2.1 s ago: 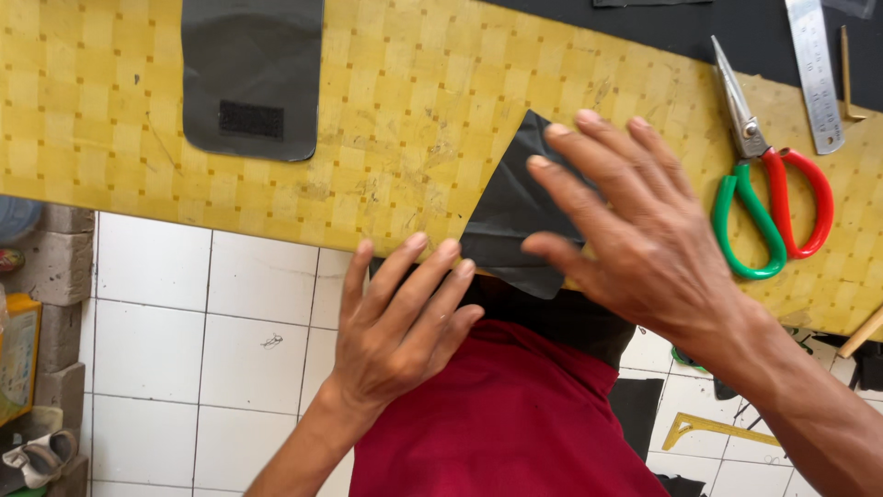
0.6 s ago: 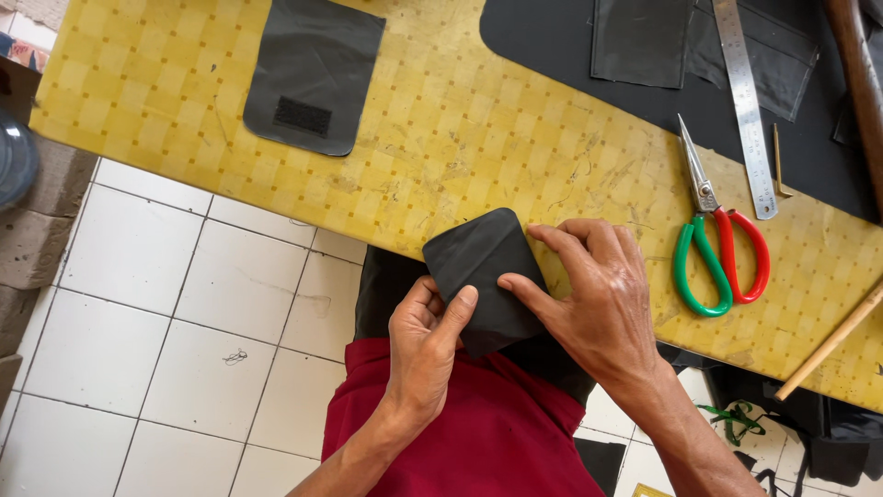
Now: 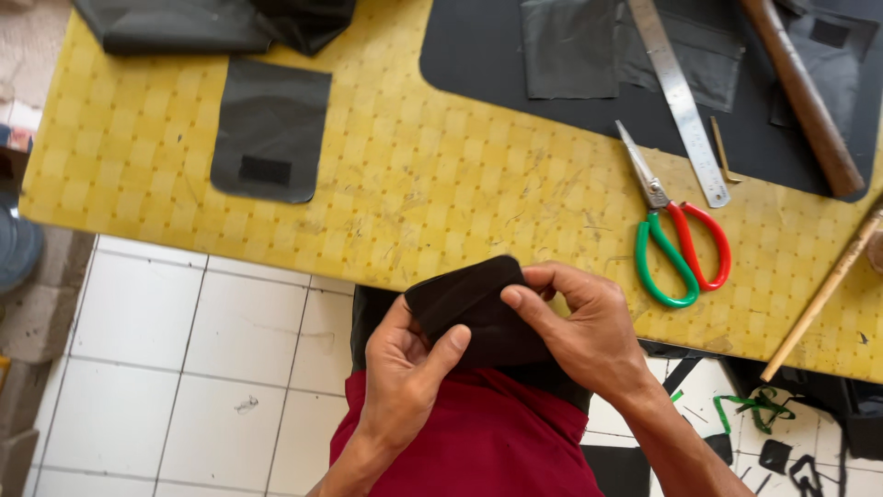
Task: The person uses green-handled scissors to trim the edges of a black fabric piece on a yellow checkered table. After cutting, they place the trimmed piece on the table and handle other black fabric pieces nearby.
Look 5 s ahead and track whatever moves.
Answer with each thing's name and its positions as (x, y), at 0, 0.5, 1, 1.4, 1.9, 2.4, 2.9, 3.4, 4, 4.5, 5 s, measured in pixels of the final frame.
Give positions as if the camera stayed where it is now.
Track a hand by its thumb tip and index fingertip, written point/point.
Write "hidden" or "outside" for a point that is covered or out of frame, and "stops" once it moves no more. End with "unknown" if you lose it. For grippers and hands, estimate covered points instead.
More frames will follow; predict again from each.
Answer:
black fabric piece with rounded corners: (479, 312) (518, 282) (536, 289) (543, 294) (540, 290) (537, 290) (536, 286) (489, 207) (473, 217) stops
scissors with green and red handles: (665, 214) (662, 211) (645, 327) (597, 348) (591, 344) (587, 342) (594, 344) (665, 222) stops
left hand: (464, 331)/(455, 289) (519, 241)/(508, 225) (542, 252)/(531, 239) (551, 258)/(541, 243) (548, 257)/(535, 250) (546, 255)/(535, 245) (547, 255)/(532, 244) (500, 269)/(476, 213) (488, 315)/(470, 234) (481, 321)/(471, 241) (479, 316)/(463, 227)
right hand: (509, 294)/(517, 288) (669, 273)/(699, 236) (632, 365)/(623, 338) (612, 393)/(586, 401) (596, 382)/(582, 390) (589, 382)/(581, 390) (574, 378)/(568, 359) (658, 262)/(701, 224) (483, 234)/(462, 190) (439, 166)/(478, 80) (421, 112)/(438, 48)

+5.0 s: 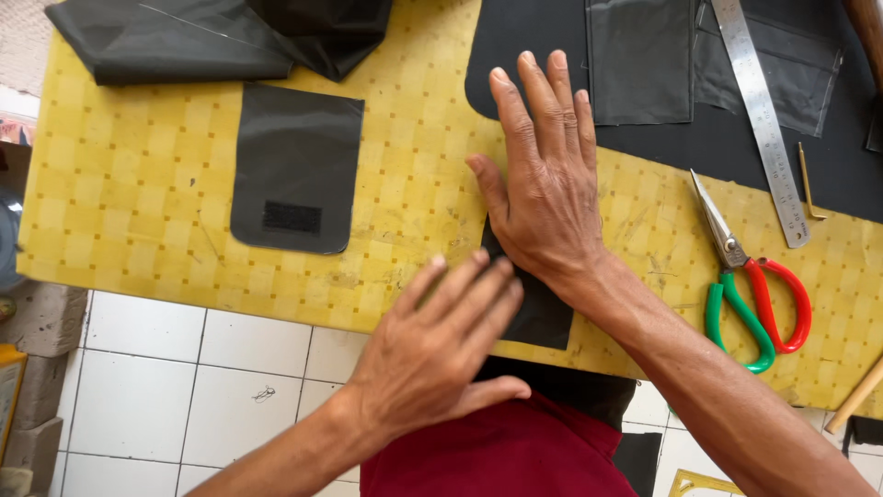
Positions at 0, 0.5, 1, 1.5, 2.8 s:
black fabric piece with rounded corners: (531, 283) (532, 284) (530, 280) (532, 245) (529, 320)
black fabric flap with velcro strip: (297, 168) (297, 168) (297, 168) (370, 251) hidden
left hand: (538, 392)/(518, 285) (496, 370)/(516, 267) (525, 387)/(519, 277) (416, 349)/(389, 281) unknown
right hand: (472, 151)/(496, 77) (482, 117)/(525, 20) (531, 167)/(542, 111) (538, 133)/(568, 66) (594, 367)/(565, 343)

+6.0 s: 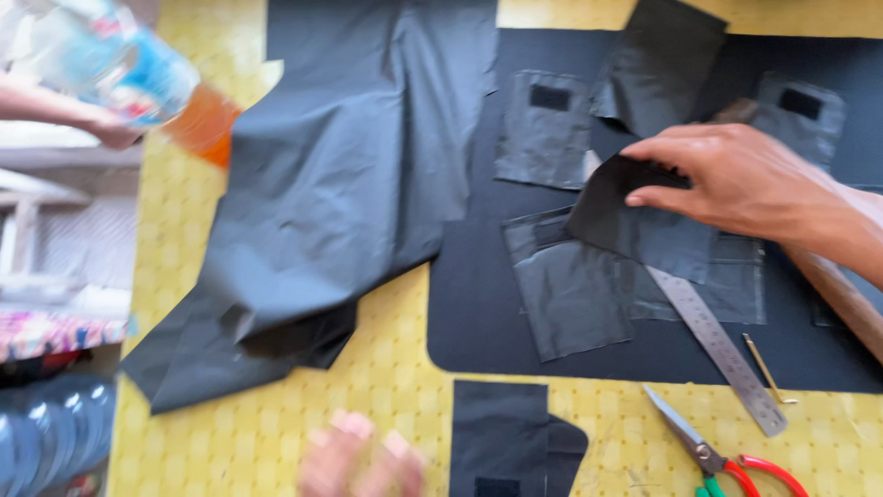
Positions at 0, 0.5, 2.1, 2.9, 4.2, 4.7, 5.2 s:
scissors with green and red handles: (717, 467) (717, 467) (717, 467) (717, 467) (717, 467) (717, 467) (744, 459)
black rectangular fabric piece: (660, 66) (660, 66) (666, 66) (857, 161) (631, 438) (449, 403) (363, 451)
second black rectangular fabric piece: hidden hidden hidden (734, 137) (741, 471) (663, 491) (651, 486)
large dark gray fabric sheet: (331, 193) (338, 182) (258, 192) stops
left hand: (387, 432)/(413, 451) (283, 354)/(238, 334) unknown
right hand: (634, 203)/(626, 156) (386, 269)/(324, 234) (684, 62)/(740, 27) outside (799, 454)/(783, 428) (710, 496)/(722, 454) outside/(764, 478)

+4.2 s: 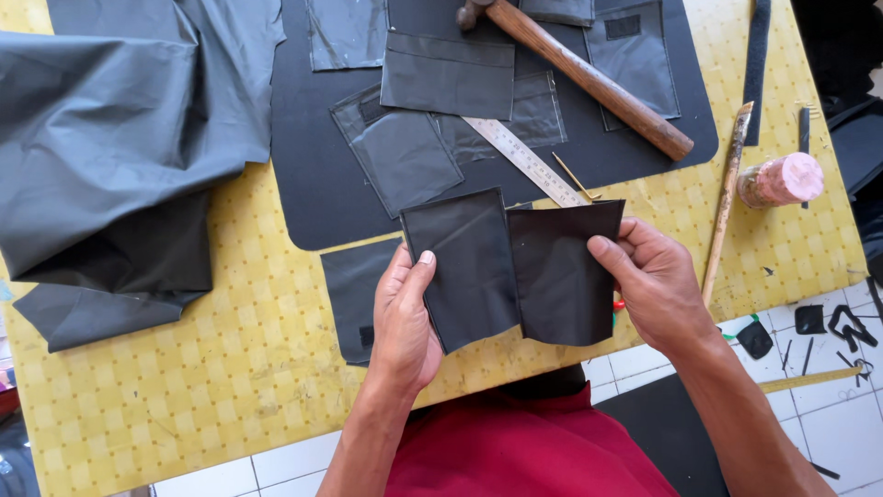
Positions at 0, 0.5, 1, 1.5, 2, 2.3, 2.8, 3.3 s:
scissors with green and red handles: (617, 304) (617, 304) (572, 270) (606, 256) stops
black fabric flap with velcro strip: (359, 300) (359, 300) (359, 300) (359, 300) (359, 300) (359, 300) (373, 313) (396, 372)
black rectangular fabric piece: (462, 269) (313, 294) (242, 361) (544, 357) (615, 324) (611, 321) stops
second black rectangular fabric piece: (563, 273) (511, 310) (502, 309) stops
left hand: (431, 254)/(440, 226) (288, 306)/(272, 280) (218, 369)/(198, 331) (507, 394)/(507, 346) (412, 367)/(368, 339) (404, 366)/(350, 340) (427, 382)/(387, 347) (412, 421)/(405, 401)
right hand: (594, 242)/(585, 229) (538, 298)/(546, 265) (581, 297)/(581, 273) (561, 340)/(559, 327) (634, 313)/(629, 290) (626, 312)/(623, 286) stops

